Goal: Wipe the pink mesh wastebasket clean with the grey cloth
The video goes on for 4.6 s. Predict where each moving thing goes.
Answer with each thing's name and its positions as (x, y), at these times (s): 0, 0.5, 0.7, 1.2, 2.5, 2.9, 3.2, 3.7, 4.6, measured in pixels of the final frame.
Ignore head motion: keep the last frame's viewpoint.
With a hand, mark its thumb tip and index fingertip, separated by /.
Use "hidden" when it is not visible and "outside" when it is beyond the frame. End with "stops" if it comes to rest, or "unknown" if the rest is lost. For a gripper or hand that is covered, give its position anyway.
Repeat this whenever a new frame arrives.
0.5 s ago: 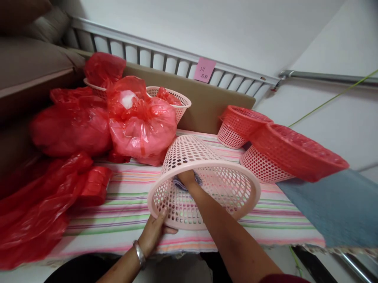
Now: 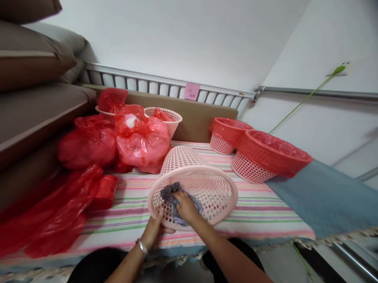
pink mesh wastebasket: (191, 189) (190, 188) (190, 188) (189, 184) (189, 188) (184, 186) (181, 188) (193, 190) (191, 190)
grey cloth: (176, 202) (176, 214) (177, 194) (181, 183) (179, 189) (179, 185) (173, 200) (181, 221) (180, 195)
right hand: (179, 205)/(170, 195) (182, 215)/(170, 212) (179, 194)/(171, 190) (177, 177)/(173, 170) (174, 178)/(170, 171) (173, 177)/(168, 170) (172, 198)/(163, 191) (184, 220)/(172, 207) (179, 193)/(173, 187)

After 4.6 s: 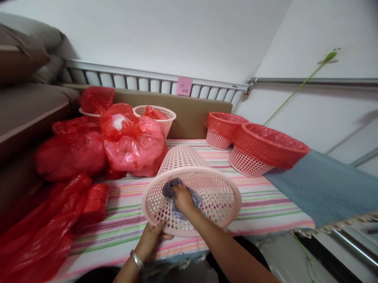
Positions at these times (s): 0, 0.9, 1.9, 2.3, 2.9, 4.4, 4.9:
pink mesh wastebasket: (190, 192) (183, 200) (187, 203) (188, 198) (184, 196) (175, 199) (174, 201)
grey cloth: (179, 197) (178, 223) (173, 237) (177, 199) (170, 217) (168, 239) (167, 244)
left hand: (167, 218)/(168, 217) (162, 256)/(161, 248) (158, 248)/(159, 249) (160, 244)/(162, 248) (161, 243)/(162, 248) (163, 242)/(165, 250) (146, 243)/(147, 238)
right hand: (177, 195)/(171, 189) (180, 226)/(168, 223) (180, 241)/(166, 230) (171, 190)/(165, 181) (174, 215)/(162, 211) (172, 240)/(160, 234) (171, 244)/(159, 237)

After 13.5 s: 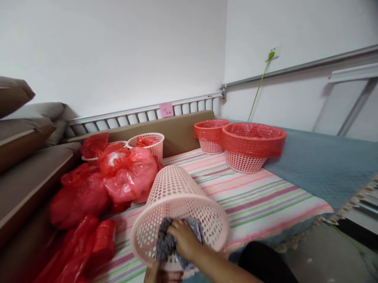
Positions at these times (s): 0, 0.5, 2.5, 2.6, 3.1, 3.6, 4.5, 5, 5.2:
pink mesh wastebasket: (178, 219) (181, 206) (186, 206) (184, 208) (181, 210) (185, 209) (183, 214) (185, 212) (186, 209)
grey cloth: (175, 238) (175, 222) hidden (183, 206) (175, 244) (181, 216) (176, 248) (183, 217) (181, 221)
left hand: (161, 245)/(170, 256) (164, 233)/(168, 236) (161, 237)/(166, 240) (158, 236)/(164, 242) (158, 239)/(165, 239) (162, 241)/(169, 253) (166, 246)/(169, 238) (161, 244)/(169, 251) (162, 242)/(169, 248)
right hand: (175, 240)/(167, 235) (176, 223)/(167, 218) unknown

